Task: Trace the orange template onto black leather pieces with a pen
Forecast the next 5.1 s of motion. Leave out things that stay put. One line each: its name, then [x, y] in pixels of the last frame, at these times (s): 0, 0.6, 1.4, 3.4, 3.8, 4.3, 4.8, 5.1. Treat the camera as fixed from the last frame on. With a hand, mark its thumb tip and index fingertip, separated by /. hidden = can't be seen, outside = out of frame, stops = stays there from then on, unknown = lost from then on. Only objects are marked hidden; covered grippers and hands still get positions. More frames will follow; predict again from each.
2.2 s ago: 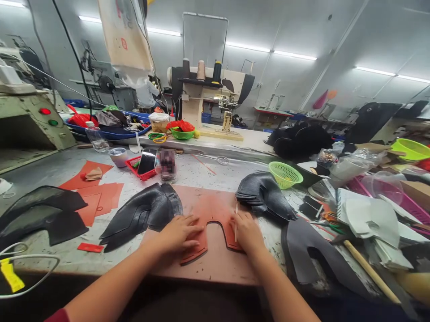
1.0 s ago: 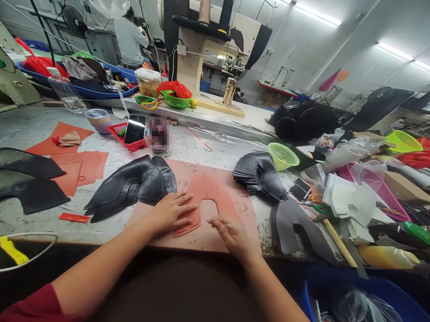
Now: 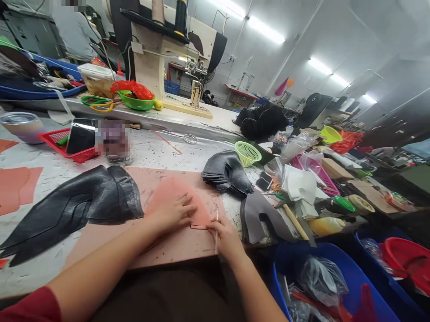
white marking pen: [217, 231] [220, 231] [222, 206] [201, 199] [203, 215] [214, 232] [215, 228] [187, 234]
left hand: [189, 219]/[194, 209] [190, 221]/[195, 209] [189, 220]/[194, 209] [137, 200]/[145, 196] [149, 237]/[159, 218] [153, 237]/[161, 218] stops
right hand: [210, 227]/[205, 228] [215, 221]/[207, 221] [217, 205]/[214, 210] [197, 198]/[194, 201] [198, 218]/[195, 216] [205, 232]/[204, 231] [212, 223]/[203, 221] [173, 235]/[168, 240]

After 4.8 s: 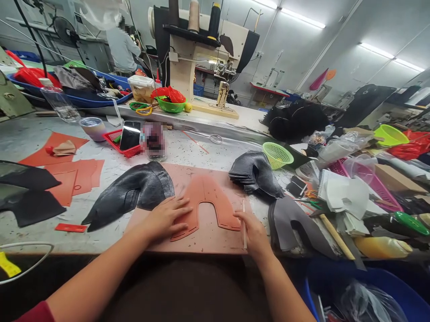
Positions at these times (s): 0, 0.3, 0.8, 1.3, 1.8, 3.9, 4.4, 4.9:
white marking pen: [244, 224] [219, 225] [230, 216] [242, 228] [253, 223] hidden hidden hidden
stack of black leather pieces: [130, 187] [130, 187] [130, 187] [130, 187] [130, 187] [193, 180] [200, 194] [200, 192]
left hand: [186, 225]/[191, 209] [186, 226]/[191, 210] [186, 226]/[191, 211] [218, 218]/[223, 206] [218, 217]/[223, 206] [179, 179]/[178, 168] [191, 198]/[186, 188] [191, 201]/[187, 188]
right hand: [241, 219]/[232, 216] [206, 224]/[200, 228] [221, 214]/[217, 219] [235, 224]/[229, 225] [247, 214]/[239, 216] unknown

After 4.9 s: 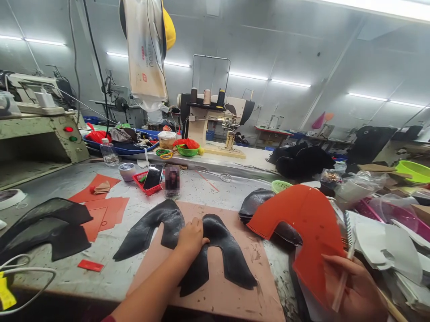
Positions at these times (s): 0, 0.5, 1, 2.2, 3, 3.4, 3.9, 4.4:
orange U-shaped template: hidden [295, 215] [275, 213] [217, 232] [217, 233] [220, 230] [218, 229] [217, 228]
white marking pen: hidden [336, 277] [316, 268] [262, 274] [209, 268] [260, 284] [259, 287] [255, 272]
stack of black leather pieces: [215, 232] [215, 233] hidden [142, 220] stops

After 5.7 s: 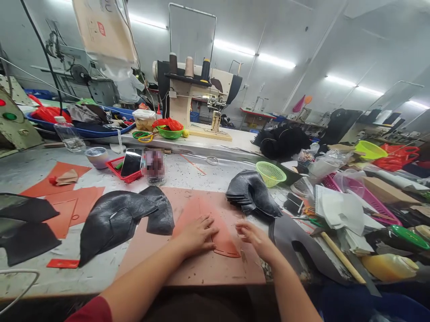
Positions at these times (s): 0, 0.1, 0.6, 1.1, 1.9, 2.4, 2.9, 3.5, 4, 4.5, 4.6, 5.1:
orange U-shaped template: [203, 216] [203, 215] [241, 176] [281, 188] [219, 196] [205, 216] [207, 217] [207, 218] [207, 217] [207, 211] stops
white marking pen: [247, 232] [239, 235] [270, 192] [304, 218] [254, 216] [236, 242] [242, 257] [226, 256] [213, 244] [246, 256] [246, 256] [256, 254]
stack of black leather pieces: [118, 213] [118, 213] [118, 211] [114, 224] hidden hidden hidden hidden hidden hidden hidden hidden
black leather piece: hidden hidden [239, 191] [252, 187] stops
left hand: [213, 248]/[217, 230] [213, 249]/[216, 230] [120, 207]/[109, 207] unknown
right hand: [239, 229]/[237, 231] [231, 225]/[232, 226] [256, 187]/[258, 187] [298, 212]/[297, 212] [246, 212]/[244, 212] [228, 246]/[228, 243] [232, 253]/[230, 253] [213, 250]/[206, 255] [204, 244]/[202, 253] [237, 252]/[232, 251] [238, 251]/[233, 251] [244, 244]/[236, 242]

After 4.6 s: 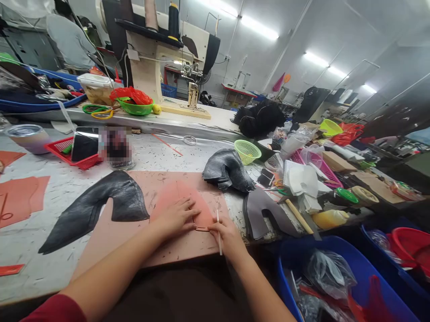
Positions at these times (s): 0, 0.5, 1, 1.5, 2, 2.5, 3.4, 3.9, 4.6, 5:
orange U-shaped template: [180, 196] [181, 196] [181, 202] [180, 200] [234, 163] [256, 163] [178, 200] stops
white marking pen: [219, 232] [227, 229] [208, 231] [200, 204] [247, 170] [276, 195] [205, 211] [216, 231] [190, 236] [170, 245]
black leather piece: [106, 191] [106, 191] [106, 191] [106, 191] [106, 194] [123, 195] [182, 211] hidden hidden hidden
left hand: [194, 225]/[200, 212] [194, 225]/[199, 211] [195, 231]/[199, 215] [191, 227]/[189, 216] [77, 208]/[62, 209] [109, 189]/[108, 174] [155, 242]/[164, 224] stops
right hand: [211, 229]/[207, 229] [217, 222]/[209, 221] [209, 225]/[207, 233] [194, 208]/[196, 210] [241, 170]/[244, 170] [270, 186]/[268, 187] [200, 216]/[198, 214] [208, 233]/[207, 232] [178, 236]/[173, 242] [160, 244]/[157, 250]

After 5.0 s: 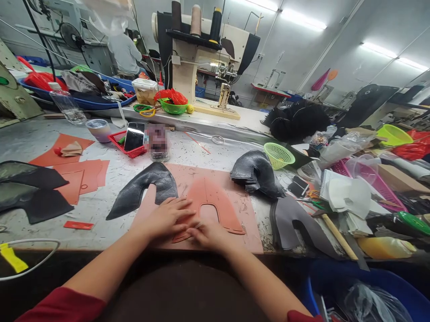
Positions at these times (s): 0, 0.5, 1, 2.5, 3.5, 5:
orange U-shaped template: [208, 195] [210, 191] [208, 191] [264, 159] [221, 174] [208, 196]
white marking pen: [200, 231] [244, 231] [245, 232] [281, 169] [256, 193] [244, 232]
black leather piece: [150, 176] [150, 176] [150, 176] [149, 177] [215, 204] hidden
left hand: [187, 225]/[195, 213] [214, 217]/[219, 206] [220, 221]/[225, 209] [138, 186]/[124, 182] [186, 193]/[189, 189] [189, 222]/[196, 212]
right hand: [192, 228]/[189, 232] [238, 230]/[232, 227] [240, 225]/[233, 224] [274, 167]/[277, 167] [243, 190]/[244, 190] [238, 227]/[231, 225]

